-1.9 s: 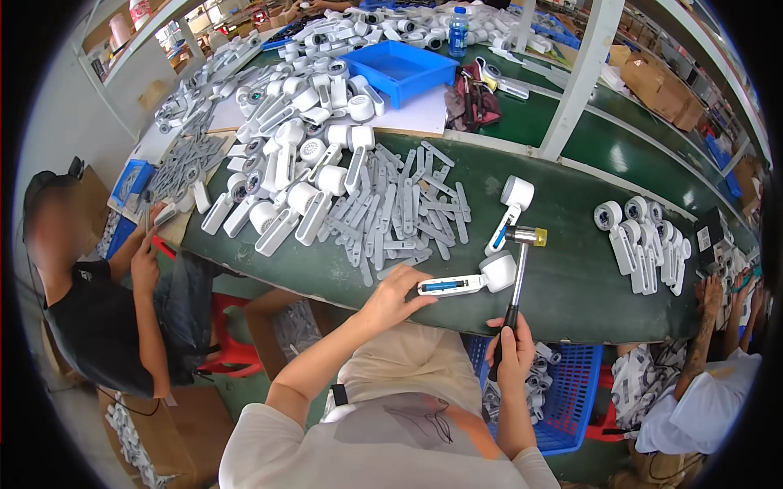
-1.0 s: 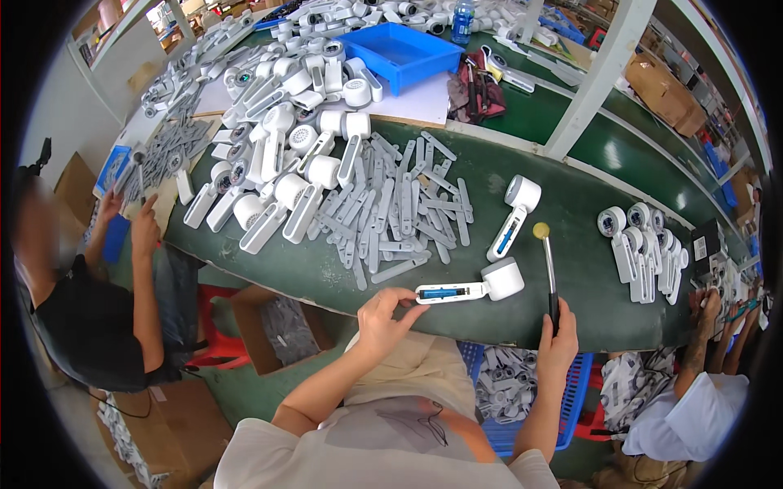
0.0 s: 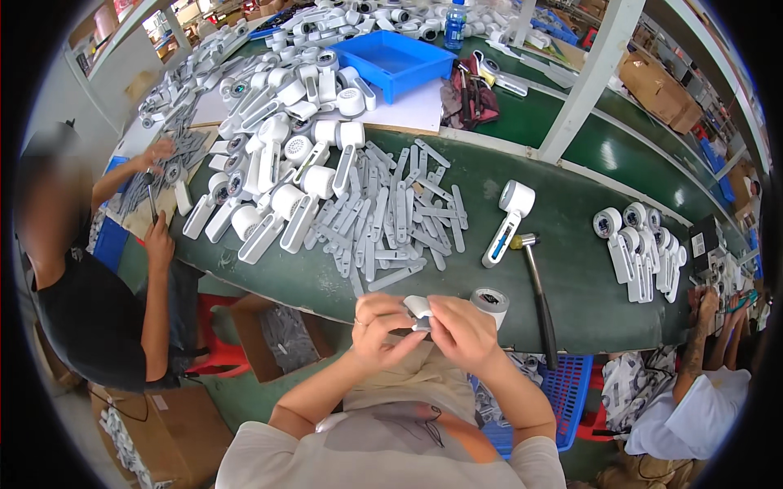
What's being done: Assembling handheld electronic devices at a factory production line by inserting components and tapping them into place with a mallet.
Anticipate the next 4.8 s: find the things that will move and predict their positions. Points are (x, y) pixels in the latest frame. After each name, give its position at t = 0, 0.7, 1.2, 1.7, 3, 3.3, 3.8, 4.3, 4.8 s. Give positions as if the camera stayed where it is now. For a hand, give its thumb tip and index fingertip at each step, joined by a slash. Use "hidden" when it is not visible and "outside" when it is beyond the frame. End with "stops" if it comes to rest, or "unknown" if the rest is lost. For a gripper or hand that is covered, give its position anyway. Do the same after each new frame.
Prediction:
white handheld fan: (455, 309) (430, 316) (424, 318) (403, 288) (410, 263) (411, 282) (404, 304) stops
purple-handled screwdriver: hidden hidden hidden outside outside (519, 278) (470, 364) (467, 354) (453, 334)
left hand: (419, 325)/(408, 320) (427, 337)/(406, 316) (424, 336)/(410, 310) (409, 273)/(398, 251) (425, 242)/(421, 221) (416, 289)/(415, 266) (410, 317)/(397, 293) (411, 320)/(398, 298) (410, 325)/(397, 303)
right hand: (433, 316)/(436, 303) (433, 322)/(439, 309) (431, 331)/(434, 319) (413, 253)/(411, 244) outside (488, 286)/(493, 249) (446, 362)/(451, 339) (449, 347)/(457, 331) (442, 330)/(441, 319)

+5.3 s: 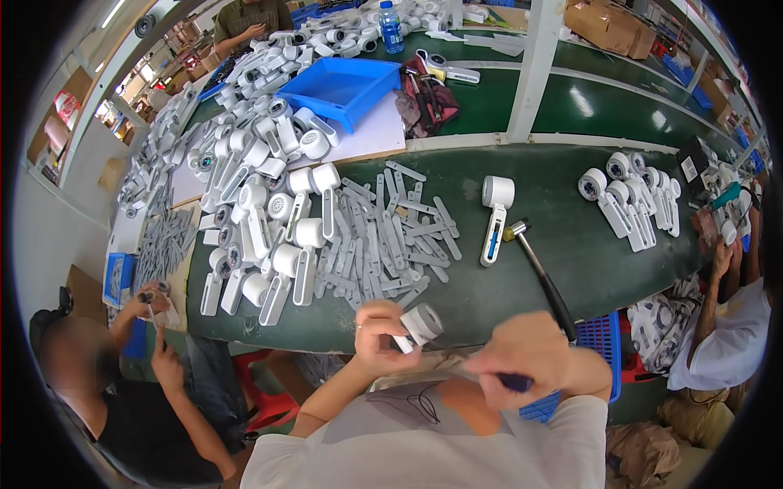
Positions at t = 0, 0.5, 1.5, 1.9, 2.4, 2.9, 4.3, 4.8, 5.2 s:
white handheld fan: (415, 329) (392, 320) stops
purple-handled screwdriver: (495, 375) (444, 361) (423, 358) (413, 359) (411, 361) (413, 352) (414, 343) (415, 354) (412, 352)
left hand: (422, 341)/(400, 329) (381, 335)/(348, 318) (372, 338)/(343, 324) (371, 336)/(343, 323) (374, 339)/(347, 315) (386, 347)/(348, 307) (369, 332)/(343, 311) (362, 327)/(336, 308) (361, 327)/(332, 311)
right hand: (473, 372)/(471, 366) (437, 366)/(431, 353) (419, 360)/(410, 349) (412, 365)/(404, 354) (405, 364)/(398, 351) (409, 355)/(403, 344) (413, 350)/(404, 338) (410, 357)/(407, 346) (405, 355)/(406, 344)

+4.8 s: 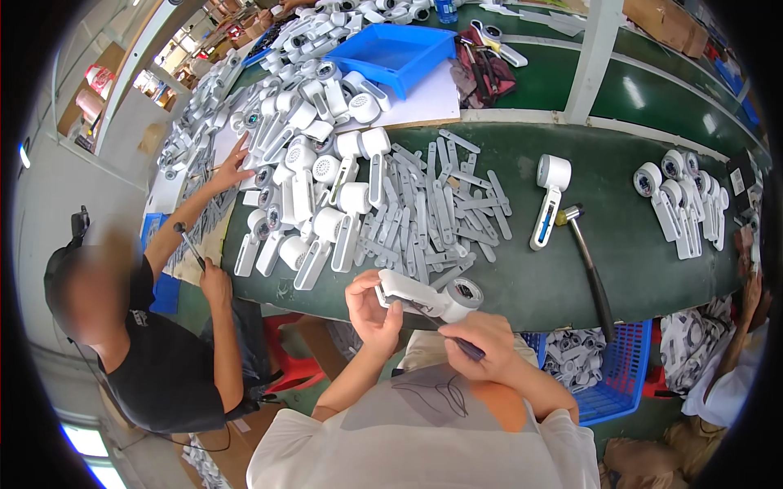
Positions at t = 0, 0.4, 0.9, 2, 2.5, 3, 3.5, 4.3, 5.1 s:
purple-handled screwdriver: (450, 335) (448, 333) (449, 332) (471, 310) (456, 324) (454, 327) (448, 325) (446, 331) (470, 319)
left hand: (399, 302)/(374, 279) (397, 301)/(369, 282) (399, 303)/(372, 277) (395, 299)/(375, 266) (404, 306)/(377, 286) (402, 305)/(376, 287) (402, 305)/(374, 286) (402, 303)/(382, 288) (403, 301)/(388, 286)
right hand: (445, 338)/(443, 327) (440, 335)/(443, 324) (441, 333)/(444, 324) (464, 312)/(471, 298) (450, 325)/(446, 314) (445, 331)/(445, 317) (440, 330)/(439, 316) (438, 336)/(440, 321) (464, 322)/(460, 311)

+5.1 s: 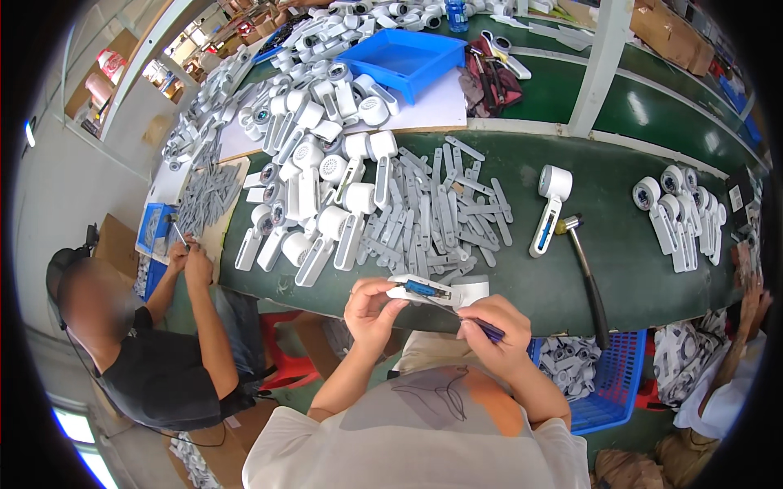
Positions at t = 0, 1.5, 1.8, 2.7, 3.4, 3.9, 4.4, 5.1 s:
white handheld fan: (440, 292) (447, 296) (447, 298) (446, 301) (446, 300) (463, 290) (492, 279) (480, 285)
purple-handled screwdriver: (470, 319) (467, 323) (465, 325) (459, 331) (501, 342) (509, 337) (442, 124) outside
right hand: (464, 322)/(461, 311) (463, 323)/(459, 313) (461, 324)/(458, 314) (457, 334)/(455, 328) (496, 339)/(493, 334) (504, 332)/(502, 325) (472, 130)/(454, 114) outside

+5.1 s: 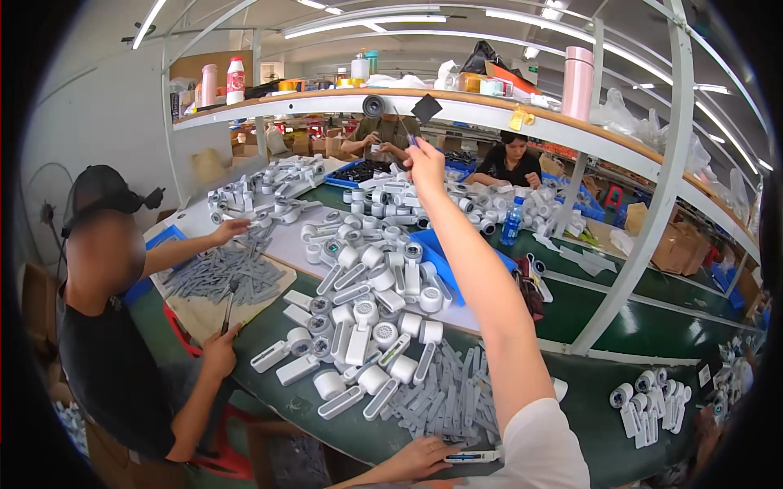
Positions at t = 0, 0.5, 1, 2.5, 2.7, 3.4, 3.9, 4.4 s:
white handheld fan: (477, 456) (477, 461) (489, 454) (494, 453) stops
mallet with black grip: (574, 447) (574, 447) (574, 447) (556, 457) (546, 466) (527, 481) stops
purple-handled screwdriver: (410, 137) (383, 142) stops
left hand: (450, 465)/(460, 448) (447, 470)/(456, 453) (447, 466)/(452, 450) (466, 447)/(468, 440) (472, 453)/(479, 445) (474, 459)/(483, 449) (473, 456)/(480, 441) (476, 457)/(482, 439)
right hand: (407, 149)/(411, 137) (414, 195)/(422, 176) (561, 451)/(577, 428) (526, 488)/(541, 473) outside/(533, 480) outside outside/(526, 487) outside/(529, 486)

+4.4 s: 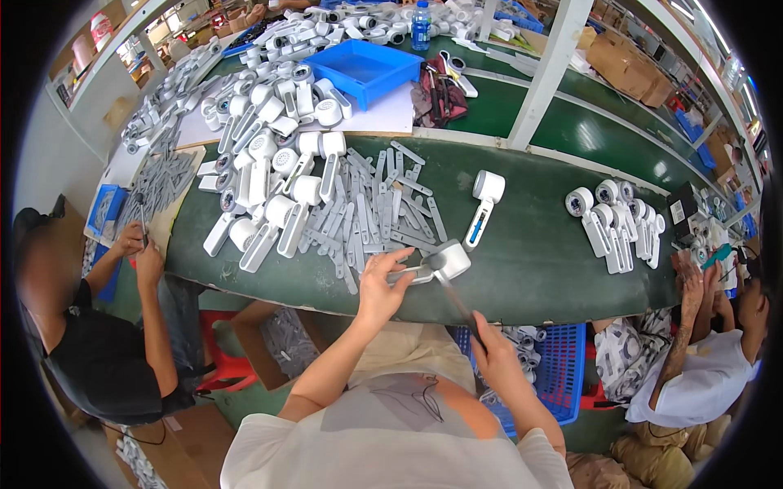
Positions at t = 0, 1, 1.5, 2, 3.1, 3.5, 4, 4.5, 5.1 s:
white handheld fan: (432, 269) (449, 273) (449, 272) (449, 271) (454, 262) (359, 230) (254, 144) hidden hidden
mallet with black grip: (459, 306) (458, 318) (450, 321) (438, 326) (481, 299) (519, 252) (517, 252) (512, 254) (511, 255)
grey plastic cover strip: (409, 274) (427, 283) (430, 282) (431, 282) (439, 274) (345, 249) hidden hidden hidden
left hand: (412, 278)/(410, 254) (420, 299)/(413, 280) (415, 296)/(407, 283) (414, 298)/(410, 283) (430, 291)/(435, 263) (338, 260)/(334, 240) (270, 157)/(261, 138) (336, 235)/(347, 220) (318, 193)/(331, 181)
right hand: (477, 340)/(479, 312) (476, 356)/(478, 327) (468, 356)/(469, 327) (465, 361)/(464, 334) (486, 331)/(492, 306) (506, 285)/(514, 261) (504, 281)/(510, 258) (500, 284)/(505, 260) (498, 286)/(504, 262)

